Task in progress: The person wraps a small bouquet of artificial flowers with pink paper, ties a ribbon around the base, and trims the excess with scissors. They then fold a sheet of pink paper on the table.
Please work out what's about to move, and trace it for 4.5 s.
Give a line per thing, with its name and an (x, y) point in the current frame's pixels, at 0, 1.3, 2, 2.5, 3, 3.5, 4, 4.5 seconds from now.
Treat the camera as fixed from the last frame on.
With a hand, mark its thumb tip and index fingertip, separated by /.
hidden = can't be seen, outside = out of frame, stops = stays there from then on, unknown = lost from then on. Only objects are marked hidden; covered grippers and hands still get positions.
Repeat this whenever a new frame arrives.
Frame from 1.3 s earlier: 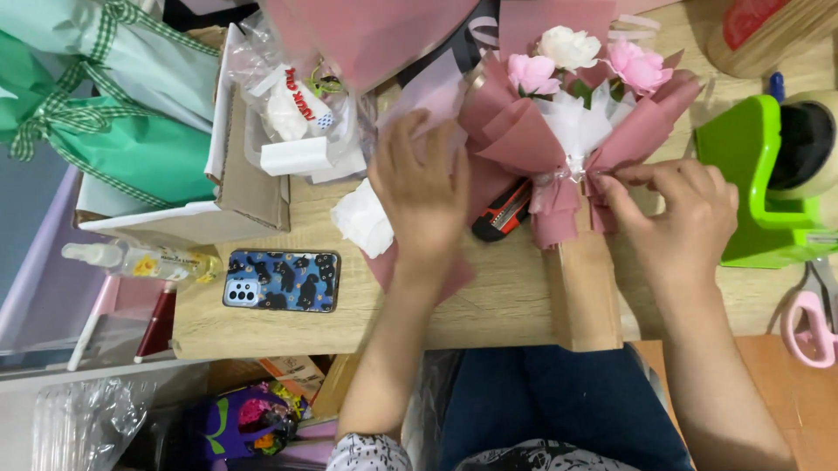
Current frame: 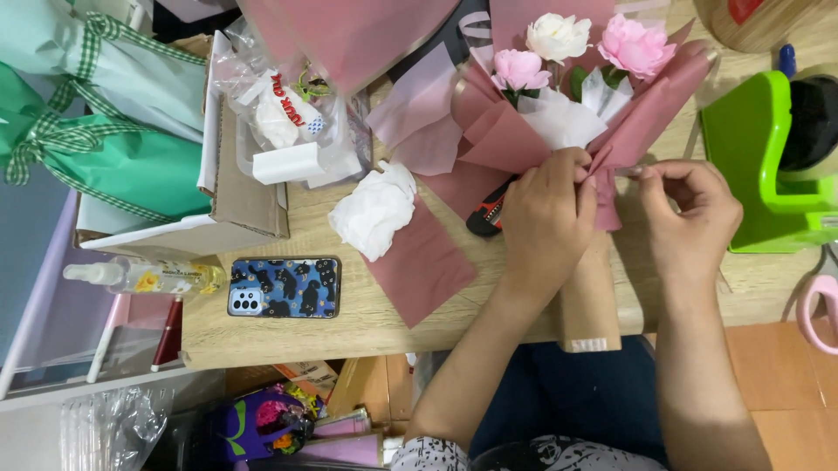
dusty pink paper sheet: hidden (648, 133) (506, 297) (458, 313) (468, 309) (462, 298) stops
flower bouquet wrapped in pink paper: (572, 120) (585, 125) (577, 137) stops
left hand: (584, 174)/(588, 165) (586, 188)/(601, 177) (495, 333)/(493, 319) (437, 339)/(437, 334) (462, 327)/(461, 300) (456, 331)/(450, 300) (546, 356)/(491, 279) (498, 353)/(456, 292)
right hand: (648, 171)/(647, 172) (641, 188)/(643, 196) (521, 358)/(524, 309) (518, 332)/(490, 317) (456, 342)/(466, 280) (483, 370)/(487, 287) (515, 329)/(494, 281) (484, 376)/(494, 275)

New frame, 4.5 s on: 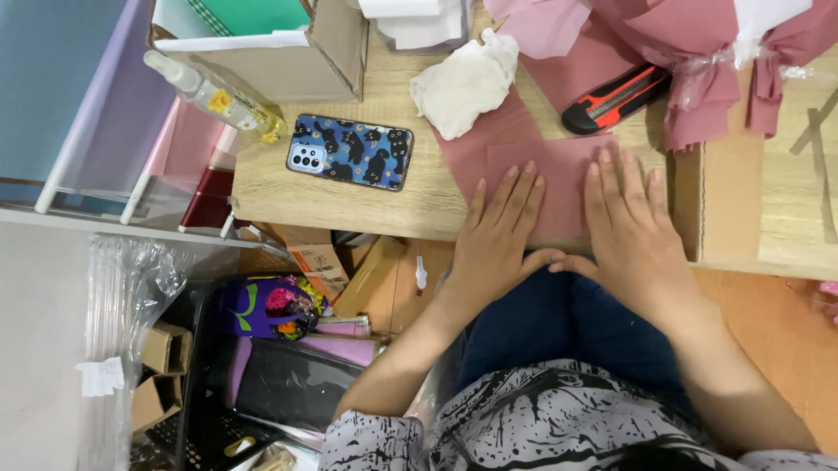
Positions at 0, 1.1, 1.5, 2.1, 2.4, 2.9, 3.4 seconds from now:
dusty pink paper sheet: (553, 186) (551, 188) (562, 221) (534, 162) (503, 160) (489, 154) (487, 175)
crumpled white tissue: (463, 84) (463, 84) (463, 84) (468, 81) (464, 69) (456, 54) (469, 56)
left hand: (565, 254)/(542, 181) (543, 260)/(541, 180) (515, 245)/(547, 228) (453, 140)/(453, 137) (437, 126)/(455, 110) (452, 124)/(428, 72) (441, 146)/(444, 84)
right hand: (549, 271)/(595, 166) (557, 261)/(575, 185) (601, 252)/(593, 226) (574, 175)/(582, 140) (546, 179)/(524, 166) (512, 181)/(505, 160) (501, 210)/(496, 178)

